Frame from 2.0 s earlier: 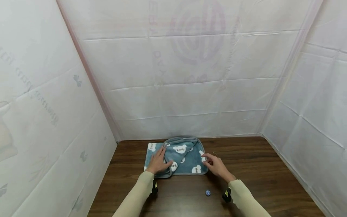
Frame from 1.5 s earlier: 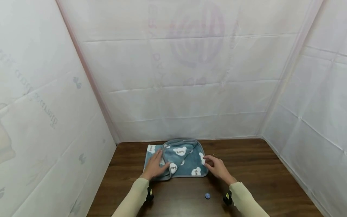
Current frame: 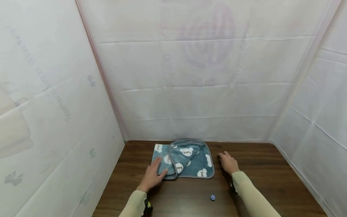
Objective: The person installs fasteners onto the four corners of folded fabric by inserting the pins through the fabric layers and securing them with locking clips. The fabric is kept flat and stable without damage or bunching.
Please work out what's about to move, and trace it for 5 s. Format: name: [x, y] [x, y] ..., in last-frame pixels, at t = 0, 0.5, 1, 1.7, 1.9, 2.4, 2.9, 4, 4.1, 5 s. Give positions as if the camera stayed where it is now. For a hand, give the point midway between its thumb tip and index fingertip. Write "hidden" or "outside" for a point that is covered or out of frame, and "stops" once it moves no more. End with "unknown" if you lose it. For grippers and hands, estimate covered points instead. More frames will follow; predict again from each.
small fastener pin: [220, 156] [220, 157] [222, 158] [227, 161] [228, 161] [229, 163] [228, 164] [224, 167] [223, 167] [217, 164]
left hand: [159, 164] [158, 165] [167, 159] [195, 168] [199, 171] [202, 178] [200, 180] [199, 169] [198, 170] [197, 163]
right hand: [215, 158] [217, 160] [218, 159] [223, 162] [224, 163] [224, 165] [224, 166] [220, 169] [220, 169] [213, 165]

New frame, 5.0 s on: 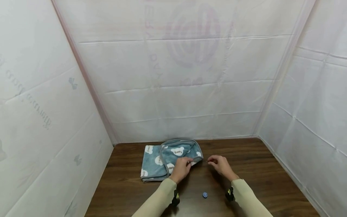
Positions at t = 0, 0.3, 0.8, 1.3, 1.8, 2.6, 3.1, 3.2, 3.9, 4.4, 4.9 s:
left hand: [189, 162] [188, 162] [188, 162] [188, 162] [188, 163] [186, 160] [188, 163] [188, 163] [202, 191] [205, 200] [203, 200]
right hand: [204, 163] [200, 161] [194, 155] [191, 157] [191, 160] [189, 161] [189, 161] [189, 161] [191, 161] stops

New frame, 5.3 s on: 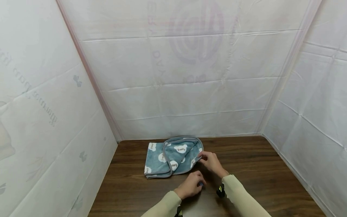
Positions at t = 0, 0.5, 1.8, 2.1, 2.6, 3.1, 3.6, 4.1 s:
round blue fastener clip: [201, 184] [190, 168] [187, 159] [187, 159] stops
left hand: [200, 187] [188, 169] [183, 160] stops

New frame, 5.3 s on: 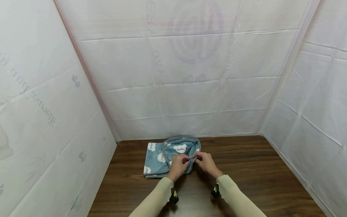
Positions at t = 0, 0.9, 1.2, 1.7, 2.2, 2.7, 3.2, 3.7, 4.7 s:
round blue fastener clip: [190, 159] [198, 164] [199, 166] [199, 166] [199, 166] [199, 166] [199, 166] [199, 166] hidden
left hand: [186, 161] [178, 160] [176, 161] [174, 160] [164, 147] [164, 147] [163, 147] [176, 149] [198, 176]
right hand: [190, 160] [199, 167] [201, 168] [202, 169] [207, 162] [213, 158] [212, 158] [213, 159] [210, 161]

